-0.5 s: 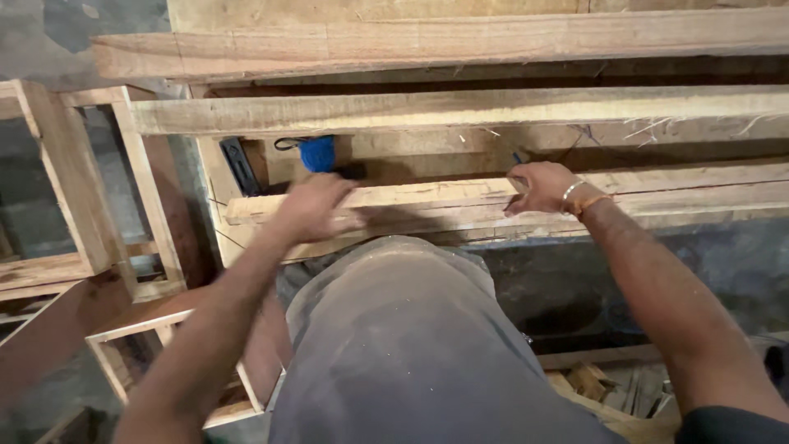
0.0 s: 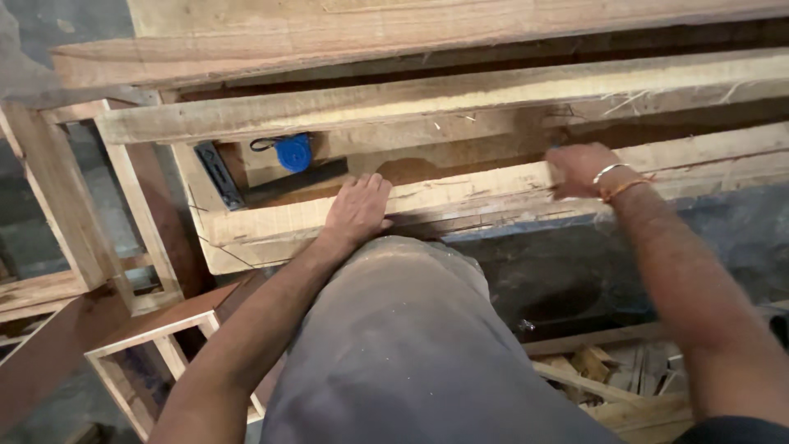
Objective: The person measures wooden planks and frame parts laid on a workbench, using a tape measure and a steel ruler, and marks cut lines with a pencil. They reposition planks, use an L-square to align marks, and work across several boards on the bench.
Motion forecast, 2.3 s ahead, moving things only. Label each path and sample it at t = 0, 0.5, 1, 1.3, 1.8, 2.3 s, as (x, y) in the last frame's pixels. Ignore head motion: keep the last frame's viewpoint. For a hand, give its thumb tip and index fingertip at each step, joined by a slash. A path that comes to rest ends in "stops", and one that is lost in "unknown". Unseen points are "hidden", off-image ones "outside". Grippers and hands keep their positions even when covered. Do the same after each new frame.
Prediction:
long pale wooden plank: (499, 190) (500, 204) (497, 205) (465, 208) stops
blue pencil: (535, 155) (570, 166) (573, 160) (522, 176) (331, 223) (273, 266)
black steel L-square: (247, 197) (247, 197) (247, 197) (247, 197) (242, 202) (213, 248)
left hand: (390, 224)/(386, 192) (386, 238)/(383, 207) (387, 212)/(386, 204) (284, 182)/(298, 161) (216, 188)/(221, 184) (177, 276)/(178, 250)
right hand: (548, 197)/(550, 168) (564, 196)/(565, 183) (566, 195)/(566, 179) (496, 217)/(497, 175) (305, 253)/(308, 218) (250, 267)/(257, 255)

